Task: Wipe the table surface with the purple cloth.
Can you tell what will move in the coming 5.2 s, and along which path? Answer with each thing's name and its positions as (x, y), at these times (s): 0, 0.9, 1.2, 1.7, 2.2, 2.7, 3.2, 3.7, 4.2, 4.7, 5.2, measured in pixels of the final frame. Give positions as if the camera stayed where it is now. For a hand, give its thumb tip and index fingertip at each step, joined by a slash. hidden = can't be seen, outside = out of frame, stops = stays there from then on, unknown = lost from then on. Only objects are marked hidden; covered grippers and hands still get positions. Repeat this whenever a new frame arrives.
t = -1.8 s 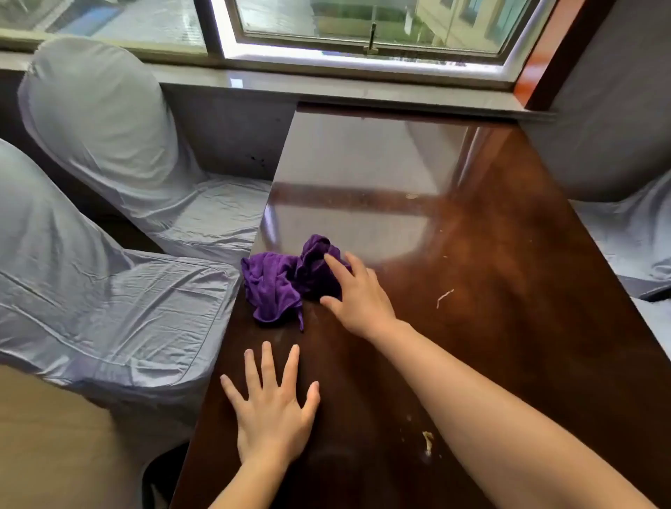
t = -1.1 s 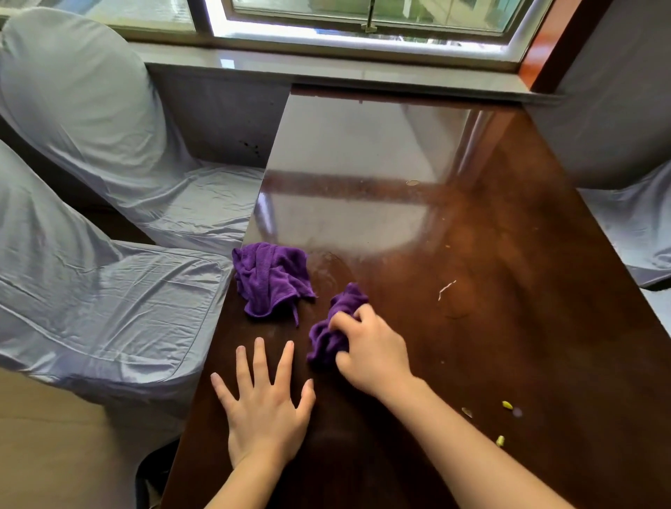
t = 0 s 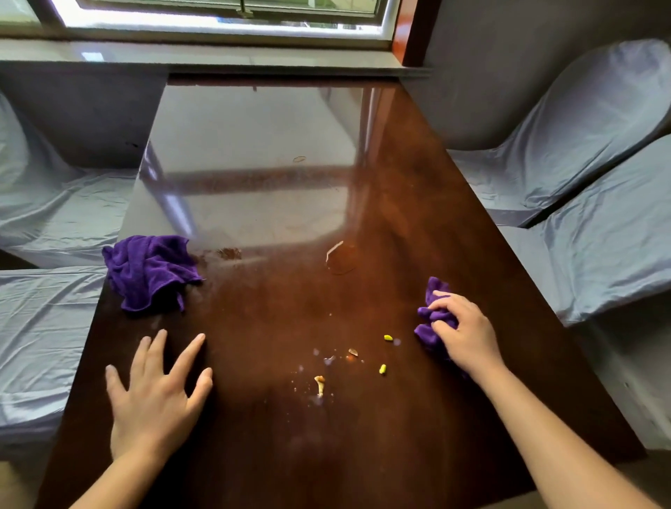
dark purple cloth: (434, 316) (381, 274) (335, 333) (311, 334) (404, 339) (318, 368) (278, 401) (389, 411) (243, 433) (272, 396) (213, 385)
small bone scrap: (320, 385) (320, 385) (320, 385) (320, 385) (320, 385) (303, 401) (210, 454) outside stops
yellow-green bean: (388, 338) (388, 338) (347, 380) (346, 381) (346, 381) (317, 406) (220, 456) (123, 507) stops
small brown food scrap: (352, 353) (352, 353) (352, 353) (352, 353) (352, 353) (282, 391) (210, 443) (138, 495) stops
left hand: (208, 372)/(196, 336) (196, 368)/(197, 335) (196, 368)/(197, 335) (195, 369)/(196, 337) (194, 366)/(195, 335) (189, 367)/(189, 337) (184, 368)/(188, 340) (184, 368)/(188, 343) (159, 368)/(178, 350) (113, 465)/(131, 406) outside/(88, 446)
right hand: (437, 328)/(428, 315) (380, 288)/(369, 277) (348, 348)/(331, 340) (324, 341)/(308, 334) (412, 360)/(393, 328) (340, 371)/(318, 339) (293, 412)/(265, 390) (383, 416)/(387, 388) (253, 421)/(249, 389) (261, 418)/(273, 389) (214, 362)/(209, 346)

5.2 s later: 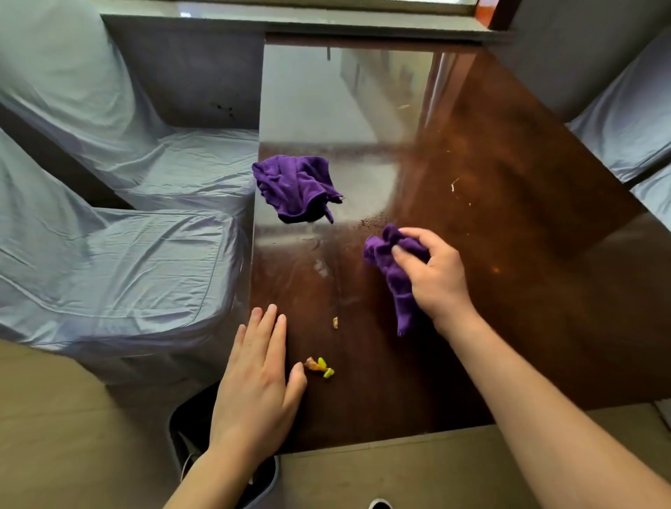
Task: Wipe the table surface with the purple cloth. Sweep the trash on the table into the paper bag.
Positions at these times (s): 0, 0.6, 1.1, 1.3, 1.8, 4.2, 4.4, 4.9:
dark purple cloth: (394, 268) (342, 300) (334, 262) (323, 312) (354, 343) hidden (299, 333) (311, 338)
brown paper bag: (194, 451) (194, 451) (194, 451) (194, 451) (194, 451) hidden (212, 429) (205, 415)
left hand: (298, 362)/(280, 315) (293, 362)/(284, 314) (296, 359)/(284, 315) (296, 358)/(284, 314) (280, 356)/(281, 317) unknown
right hand: (393, 249)/(393, 231) (343, 285)/(336, 267) (333, 285)/(329, 267) (331, 317)/(321, 299) (362, 370)/(355, 328) unknown

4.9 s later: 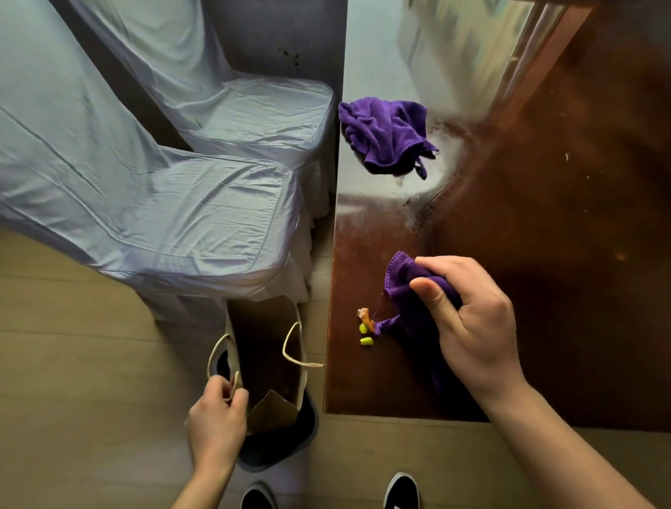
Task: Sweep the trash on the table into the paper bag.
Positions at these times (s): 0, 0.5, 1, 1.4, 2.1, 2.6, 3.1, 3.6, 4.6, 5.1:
dark purple cloth: (410, 299) (418, 287) (436, 313) (354, 339) (341, 342) (376, 298) (365, 329) (245, 344) (194, 333) (202, 328)
brown paper bag: (265, 362) (289, 358) (292, 374) (298, 376) (295, 390) (299, 387) (298, 384) (252, 389) (252, 379) (261, 393)
small bone scrap: (366, 318) (366, 318) (368, 313) (340, 325) hidden hidden hidden hidden hidden hidden
yellow-green bean: (366, 341) (366, 341) (366, 341) (343, 341) hidden hidden hidden hidden hidden hidden
left hand: (239, 392)/(234, 403) (250, 395)/(247, 410) (252, 410)/(245, 427) (258, 421)/(249, 433) (253, 432)/(244, 444) (264, 422)/(254, 434) (259, 424)/(245, 432) (209, 423)/(203, 440) (228, 411)/(230, 412) (235, 412)/(229, 396)
right hand: (421, 278)/(422, 261) (407, 297)/(418, 270) (428, 291)/(430, 272) (354, 336)/(354, 309) (360, 294)/(353, 272) (367, 316)/(372, 285) (359, 289)/(357, 283) (264, 299)/(264, 282) (224, 317)/(222, 299) (229, 312)/(229, 297)

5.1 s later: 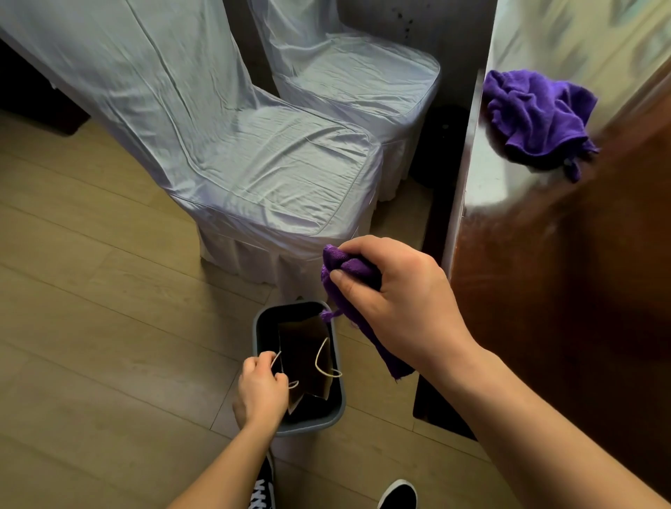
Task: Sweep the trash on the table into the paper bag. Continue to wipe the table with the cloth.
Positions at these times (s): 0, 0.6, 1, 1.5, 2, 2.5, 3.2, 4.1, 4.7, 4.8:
dark purple cloth: (349, 283) (492, 303) outside (625, 236) (628, 130) (647, 151) stops
bright purple cloth: (540, 118) (540, 118) (540, 118) (540, 118) (540, 118) (540, 118) (640, 275) outside outside outside
brown paper bag: (305, 362) (330, 384) hidden hidden hidden hidden hidden hidden hidden hidden
left hand: (276, 372)/(272, 355) (343, 303)/(331, 267) (551, 273)/(535, 224) (565, 237)/(556, 194) (574, 235)/(566, 175) (582, 223)/(549, 164) (570, 225)/(550, 168) outside/(670, 195) outside outside
right hand: (337, 272)/(337, 256) (497, 254)/(488, 245) outside (593, 262)/(621, 203) (605, 139)/(638, 101) (533, 120)/(567, 67) (642, 330)/(640, 287) outside outside outside

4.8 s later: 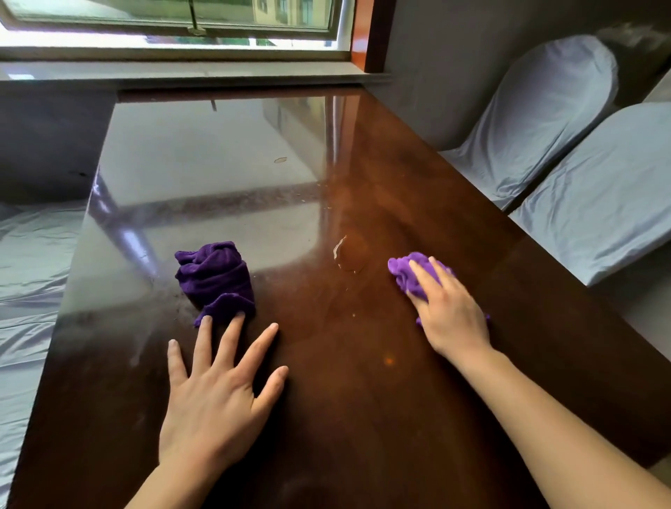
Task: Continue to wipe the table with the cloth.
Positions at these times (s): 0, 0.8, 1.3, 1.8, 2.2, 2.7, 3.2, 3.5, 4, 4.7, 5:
bright purple cloth: (417, 276) (362, 284) (350, 241) (343, 294) (373, 256) (334, 259) (329, 305) (401, 254) (291, 249) (424, 272) (406, 361)
left hand: (281, 368)/(272, 320) (279, 368)/(270, 320) (279, 367)/(270, 320) (280, 370)/(269, 323) (280, 372)/(269, 327) (280, 373)/(269, 327) (280, 369)/(270, 323) (281, 370)/(270, 324) (279, 371)/(269, 325) (280, 374)/(267, 333) (327, 339)/(309, 310)
right hand: (411, 295)/(415, 264) (357, 296)/(349, 269) (330, 235)/(330, 226) (327, 313)/(317, 284) (366, 230)/(360, 224) (315, 272)/(314, 250) (313, 336)/(299, 313) (383, 255)/(383, 237) (258, 265)/(254, 250) (395, 296)/(391, 271) (401, 403)/(382, 358)

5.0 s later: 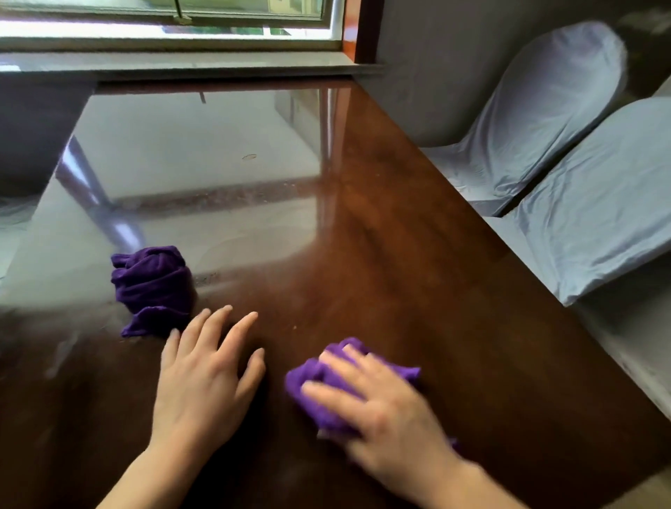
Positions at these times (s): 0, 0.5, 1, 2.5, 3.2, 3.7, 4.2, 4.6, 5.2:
dark purple cloth: (154, 290) (154, 290) (154, 290) (154, 290) (154, 290) (154, 290) (128, 283) (130, 291) (130, 291)
bright purple cloth: (335, 383) (370, 331) (356, 314) (445, 380) (381, 220) (316, 242) (230, 230) (209, 338) (179, 375)
left hand: (256, 355)/(246, 321) (262, 349)/(252, 317) (262, 350)/(252, 316) (278, 356)/(275, 314) (302, 301)/(282, 270) (260, 300)/(247, 274) (201, 315)/(197, 299) (154, 373)/(161, 366) (137, 393)/(154, 368)
right hand: (326, 429)/(310, 379) (380, 300)/(367, 289) (353, 337)/(350, 298) (462, 393)/(464, 354) (378, 223)/(395, 204) (329, 245)/(326, 218) (230, 235)/(221, 225) (218, 357)/(195, 336) (179, 414)/(154, 375)

